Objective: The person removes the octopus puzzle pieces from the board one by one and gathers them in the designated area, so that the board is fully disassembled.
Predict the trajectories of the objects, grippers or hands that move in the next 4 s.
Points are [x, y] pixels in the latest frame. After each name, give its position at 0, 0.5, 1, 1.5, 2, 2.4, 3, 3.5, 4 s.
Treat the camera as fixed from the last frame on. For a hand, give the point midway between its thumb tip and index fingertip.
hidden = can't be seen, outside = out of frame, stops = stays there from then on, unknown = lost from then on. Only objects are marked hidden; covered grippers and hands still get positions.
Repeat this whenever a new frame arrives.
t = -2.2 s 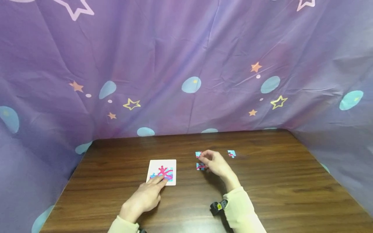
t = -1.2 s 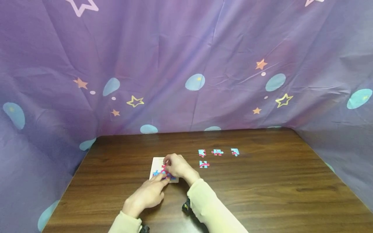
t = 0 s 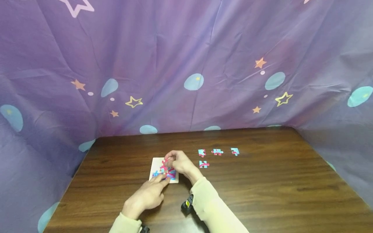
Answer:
mostly red octopus puzzle piece: [165, 166] [172, 159] [194, 158] [219, 156] [222, 164] stops
right hand: [172, 161] [177, 154] [199, 151] [225, 151] [226, 157] [225, 154] [207, 153] [186, 162] [178, 165]

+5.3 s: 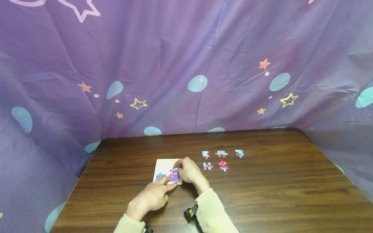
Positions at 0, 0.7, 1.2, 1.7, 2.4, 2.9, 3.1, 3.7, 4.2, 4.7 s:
blue and red edge puzzle piece: [175, 172] [175, 170] [178, 167] [182, 164] [208, 159] [234, 164] [241, 166] stops
right hand: [182, 168] [181, 166] [184, 162] [187, 159] [214, 155] [238, 158] [244, 160] [247, 159] [247, 154] [240, 151]

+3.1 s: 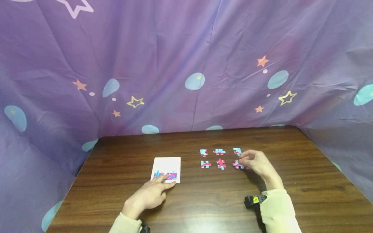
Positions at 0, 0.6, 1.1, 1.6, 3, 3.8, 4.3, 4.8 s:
right hand: [242, 158] [245, 157] [244, 152] [237, 150] [189, 170] [168, 171] [164, 174] [164, 173]

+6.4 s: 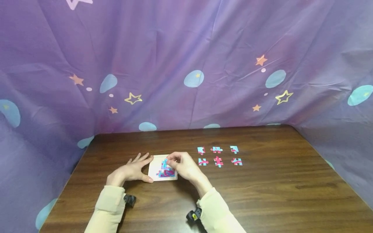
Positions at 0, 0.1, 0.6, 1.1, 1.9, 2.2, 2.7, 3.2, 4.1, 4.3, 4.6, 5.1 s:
light blue corner puzzle piece: [166, 165] [169, 165] [187, 164] [200, 171] [204, 177] stops
right hand: [173, 161] [176, 161] [193, 160] [206, 167] [211, 171] [208, 166] [199, 165] [180, 168] [167, 173] [168, 175] [167, 174] [169, 171]

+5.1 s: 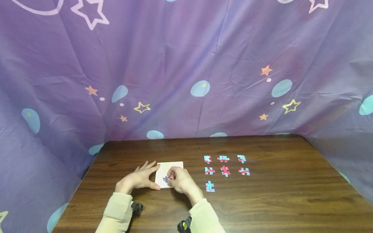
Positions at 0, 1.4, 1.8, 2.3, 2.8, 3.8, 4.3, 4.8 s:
purple and pink edge puzzle piece: [168, 179] [195, 164] [219, 166] [230, 178] [227, 185] stops
right hand: [175, 178] [202, 161] [224, 162] [234, 174] [233, 181] [218, 172] [199, 176] [185, 176]

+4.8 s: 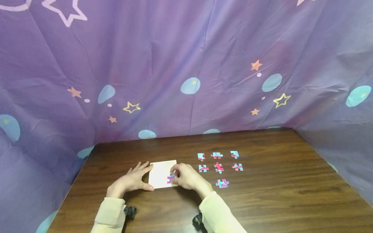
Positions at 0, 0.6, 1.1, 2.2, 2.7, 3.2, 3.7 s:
pink and blue corner puzzle piece: [171, 179] [171, 179] [171, 179] [176, 182] [209, 178] [237, 180] [243, 180]
right hand: [178, 176] [176, 177] [177, 174] [182, 175] [214, 173] [241, 174] [246, 174]

